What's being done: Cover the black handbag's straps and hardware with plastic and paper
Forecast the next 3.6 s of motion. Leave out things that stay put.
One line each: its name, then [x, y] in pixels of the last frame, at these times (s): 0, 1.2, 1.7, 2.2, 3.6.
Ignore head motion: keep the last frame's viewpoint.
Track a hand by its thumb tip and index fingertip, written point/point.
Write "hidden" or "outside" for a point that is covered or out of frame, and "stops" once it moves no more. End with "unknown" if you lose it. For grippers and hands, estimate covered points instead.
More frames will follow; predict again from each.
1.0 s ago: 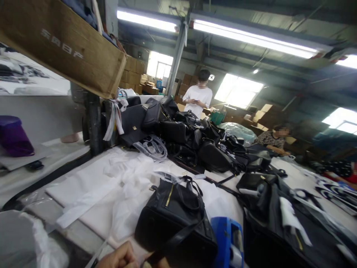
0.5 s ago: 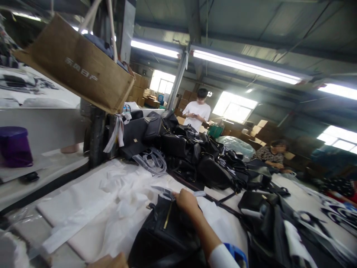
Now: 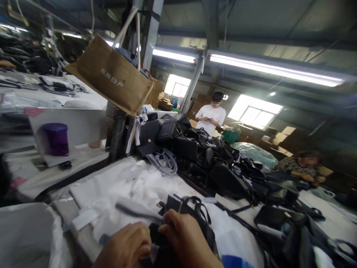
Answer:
black handbag with gold zippers: [184, 227] [184, 227] [184, 227] [184, 227] [185, 264]
long clear plastic strap sleeve: [142, 212] hidden outside outside hidden
left hand: [148, 243]/[148, 252] outside unknown

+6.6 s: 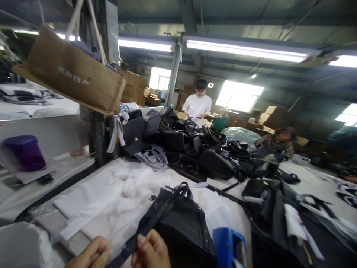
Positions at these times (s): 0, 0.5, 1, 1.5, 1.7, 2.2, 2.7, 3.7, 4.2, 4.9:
black handbag with gold zippers: [178, 227] [171, 228] [173, 223] [173, 213] [170, 211] [171, 221] [175, 222] [198, 227] [166, 255] [167, 243]
long clear plastic strap sleeve: [116, 261] [66, 254] [101, 240] [122, 211] [126, 209] [131, 211] [140, 209] [57, 224] [91, 232] [104, 235]
right hand: [143, 235]/[139, 247] [146, 215]/[137, 203] [144, 204]/[138, 193] [152, 201]/[152, 199] [162, 195]/[160, 194] [171, 190]/[169, 189] [175, 188]/[174, 189] [176, 171]/[185, 171] [173, 187]/[181, 185] [181, 192]/[175, 190]

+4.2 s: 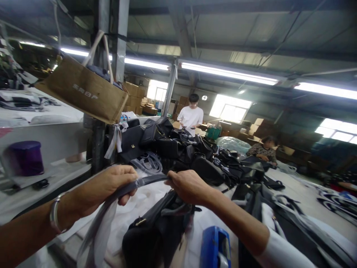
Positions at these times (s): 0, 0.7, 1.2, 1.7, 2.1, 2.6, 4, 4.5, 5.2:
black handbag with gold zippers: [159, 231] [160, 227] [158, 229] [156, 226] [157, 223] [163, 227] [150, 232] [151, 224] [158, 249]
long clear plastic strap sleeve: [106, 208] [110, 219] [122, 225] [117, 218] [129, 217] [135, 231] [123, 237] [129, 223] [138, 239]
left hand: [141, 177]/[137, 189] [145, 191]/[144, 194] [158, 189]/[154, 192] [152, 185]/[152, 184] [154, 188]/[153, 197] [159, 200]/[161, 214] [165, 188]/[163, 195] [162, 185]/[161, 188] [172, 192]/[174, 199]
right hand: [166, 183]/[173, 182] [173, 188]/[168, 187] [165, 200]/[166, 194] [165, 192]/[168, 196] [172, 193]/[167, 194] [168, 203]/[164, 200] [169, 202]/[156, 178] [153, 228]/[150, 215] [191, 224]/[185, 219]

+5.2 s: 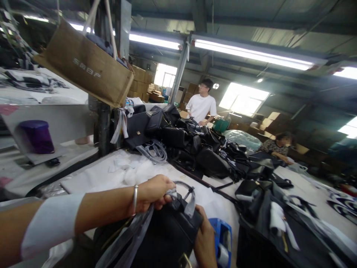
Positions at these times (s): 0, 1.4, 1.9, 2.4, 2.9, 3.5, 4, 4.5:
black handbag with gold zippers: [159, 237] [181, 194] [173, 207] [166, 209] [173, 217] [164, 214] [158, 216] [156, 220]
long clear plastic strap sleeve: [139, 227] [200, 136] [195, 175] [198, 177] [196, 174] [190, 174] [180, 170] [180, 172]
left hand: [176, 183]/[179, 190] [187, 182]/[187, 188] [187, 177]/[188, 180] [179, 178]/[177, 175] [169, 218]/[164, 216] [173, 181]/[170, 187] [175, 180]/[171, 185] [173, 177]/[173, 183]
right hand: [195, 216]/[189, 210] [203, 148]/[203, 150] [206, 163]/[198, 165] [205, 167]/[205, 170] [196, 164]/[196, 168] [194, 171]/[195, 173] [168, 187]/[168, 187] [163, 198]/[164, 199]

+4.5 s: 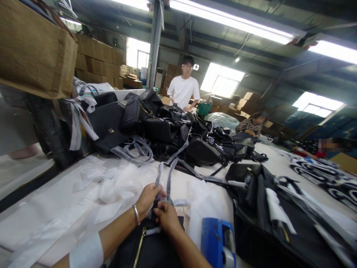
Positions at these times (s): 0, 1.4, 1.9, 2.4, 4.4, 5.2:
black handbag with gold zippers: [148, 246] [154, 249] [143, 241] [152, 226] hidden [146, 241]
long clear plastic strap sleeve: [170, 175] [170, 171] [172, 168] [169, 167] [167, 167] [171, 167]
left hand: [163, 184]/[164, 191] [162, 215]/[162, 210] unknown
right hand: [154, 211]/[156, 212] [163, 195]/[164, 200] [159, 201]/[157, 210] [157, 205]/[155, 204] [149, 200]/[150, 198] [159, 201]/[153, 202]

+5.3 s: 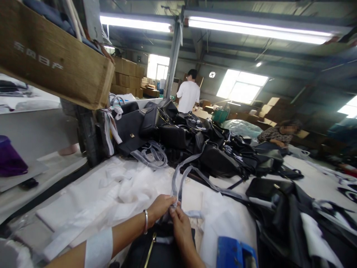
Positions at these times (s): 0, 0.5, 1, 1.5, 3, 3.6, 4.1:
black handbag with gold zippers: [158, 248] [158, 251] [164, 252] [171, 246] [166, 253] [165, 253] [166, 247]
long clear plastic strap sleeve: [185, 174] [185, 176] [185, 177] [185, 184] [183, 186] [185, 187] [184, 178]
left hand: [177, 197]/[180, 205] [173, 192]/[177, 196] [171, 201]/[169, 198] [186, 182]/[189, 191] [185, 193]/[188, 197] [186, 186]/[188, 193] [187, 181]/[187, 186]
right hand: [172, 207]/[167, 212] [169, 222]/[167, 223] [186, 204]/[186, 202] [181, 208]/[178, 212] [183, 220]/[180, 220] [184, 206]/[183, 214] [180, 207]/[179, 218]

